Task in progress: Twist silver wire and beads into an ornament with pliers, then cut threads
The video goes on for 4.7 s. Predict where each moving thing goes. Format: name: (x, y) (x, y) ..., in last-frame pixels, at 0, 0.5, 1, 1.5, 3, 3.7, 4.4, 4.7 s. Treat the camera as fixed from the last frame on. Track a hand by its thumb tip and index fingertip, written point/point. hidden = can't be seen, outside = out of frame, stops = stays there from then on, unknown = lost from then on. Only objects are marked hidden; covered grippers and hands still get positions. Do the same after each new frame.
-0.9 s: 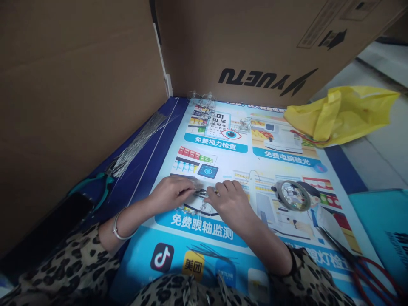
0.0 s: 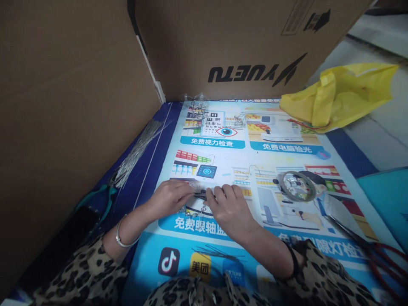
left hand: (192, 194)/(195, 193) (192, 196)/(194, 197) (188, 194)/(196, 196) (192, 193)/(193, 193) (191, 191)/(187, 197) stops
right hand: (212, 200)/(208, 190) (211, 200)/(209, 192) (211, 200)/(210, 199) (210, 197)/(211, 195) (212, 197)/(211, 199) stops

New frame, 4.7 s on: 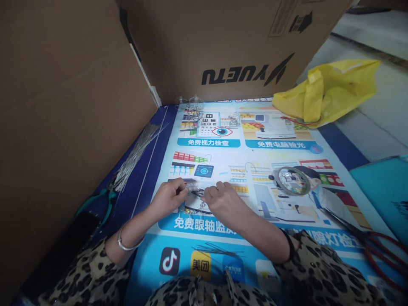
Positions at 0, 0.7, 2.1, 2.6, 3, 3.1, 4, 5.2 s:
needle-nose pliers with yellow-black handles: (201, 194) (203, 194) (218, 203) hidden hidden hidden (203, 226) (205, 228)
silver wire and bead ornament: (193, 202) (193, 202) (203, 204) (204, 203) (204, 204) (203, 204) (203, 210) (204, 212)
left hand: (186, 189)/(182, 196) (186, 190)/(181, 196) (193, 196)/(197, 192) (197, 197)/(200, 197) (196, 196)/(202, 200) (195, 196)/(200, 200) (200, 202)/(197, 205) (199, 207)/(198, 209)
right hand: (209, 197)/(210, 198) (209, 197)/(212, 198) (233, 212)/(221, 197) (208, 218)/(201, 210) (208, 221)/(203, 216) (210, 223)/(203, 217) (210, 223)/(205, 220) (210, 223)/(209, 222)

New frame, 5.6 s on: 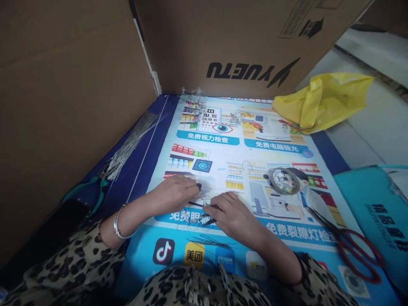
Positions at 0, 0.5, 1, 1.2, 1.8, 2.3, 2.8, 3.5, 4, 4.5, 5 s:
needle-nose pliers with yellow-black handles: (210, 220) (238, 190) (213, 198) (213, 194) (211, 194) (209, 195) (209, 196) (209, 198) (213, 197) (210, 198) (209, 198)
left hand: (193, 194)/(192, 197) (195, 190)/(197, 194) (195, 193)/(195, 194) (194, 190)/(196, 191) (194, 191)/(197, 193) (193, 194)/(197, 196) (192, 195)/(196, 197) (193, 197)/(197, 199) (192, 193)/(197, 195) (193, 196)/(200, 200) (194, 196)/(201, 200)
right hand: (213, 214)/(205, 210) (225, 189)/(223, 190) (215, 204)/(222, 200) (217, 200)/(223, 197) (221, 196)/(220, 195) (222, 197)/(219, 196) (221, 199)/(219, 199) (222, 201)/(219, 203) (219, 200)/(222, 199) stops

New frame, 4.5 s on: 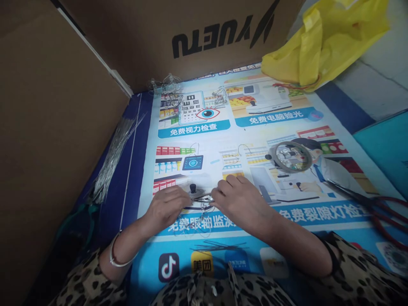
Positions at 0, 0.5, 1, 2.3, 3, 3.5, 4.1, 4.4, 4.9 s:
needle-nose pliers with yellow-black handles: (207, 199) (206, 199) (210, 191) (238, 168) (220, 152) (194, 142) (190, 145) (187, 155) (199, 144)
silver wire and bead ornament: (202, 212) (202, 212) (199, 205) (196, 196) (196, 196) (192, 199) (193, 203) stops
small silver wire piece: hidden hidden hidden hidden hidden hidden (168, 161) (182, 163) (189, 155)
left hand: (186, 203)/(194, 205) (186, 202)/(195, 206) (185, 195)/(188, 196) (182, 192)/(185, 192) (184, 193)/(186, 189) (176, 188)/(182, 185) (165, 166)/(172, 171) (189, 160)/(195, 169) (184, 157)/(188, 155)
right hand: (217, 198)/(220, 198) (216, 198)/(218, 199) (214, 195)/(219, 191) (242, 170)/(241, 168) (221, 156)/(223, 154) (201, 144)/(201, 143) (196, 149)/(197, 146) (197, 161)/(194, 156) (194, 153)/(193, 152)

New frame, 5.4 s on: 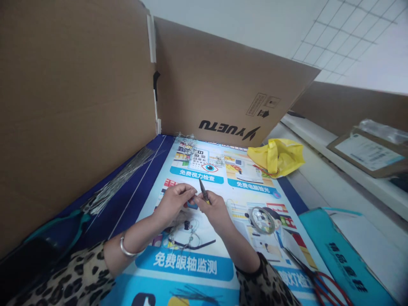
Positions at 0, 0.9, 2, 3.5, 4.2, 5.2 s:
needle-nose pliers with yellow-black handles: (204, 191) (203, 196) (210, 204) (194, 201) (194, 202) (200, 207)
left hand: (196, 190)/(196, 196) (193, 182)/(189, 189) (196, 192)/(195, 197) (193, 190)/(190, 192) (196, 191)/(191, 194) (195, 197)/(194, 202)
right hand: (195, 198)/(198, 203) (211, 194)/(208, 190) (211, 207)/(214, 208) (205, 199)/(202, 194) (204, 199)/(201, 195) (210, 208)/(208, 213)

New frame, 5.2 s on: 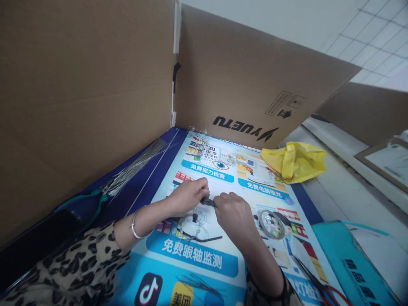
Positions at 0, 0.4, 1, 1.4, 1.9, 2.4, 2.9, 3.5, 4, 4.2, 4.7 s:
needle-nose pliers with yellow-black handles: (210, 202) (212, 205) (220, 204) (219, 207) (222, 206) (218, 208) (218, 212) (215, 221) (211, 221) (211, 221) (205, 220)
small silver wire piece: hidden hidden (208, 195) (208, 194) (208, 194) (208, 198) (208, 199) (194, 209) stops
left hand: (207, 192)/(206, 196) (206, 195)/(207, 201) (205, 193)/(206, 198) (208, 194)/(205, 197) (207, 195)/(204, 197) (207, 200)/(206, 200) (206, 201)/(204, 201) (190, 215)/(190, 216) (190, 215)/(189, 215) (190, 212)/(189, 215) (190, 211)/(192, 213)
right hand: (220, 204)/(217, 209) (216, 207)/(218, 210) (218, 207)/(222, 209) (217, 207)/(220, 211) (217, 207)/(221, 214) (215, 210)/(218, 216) (216, 213)/(218, 217) (218, 222)/(215, 220) (215, 220)/(211, 217) (215, 220)/(210, 218) (212, 217)/(209, 217)

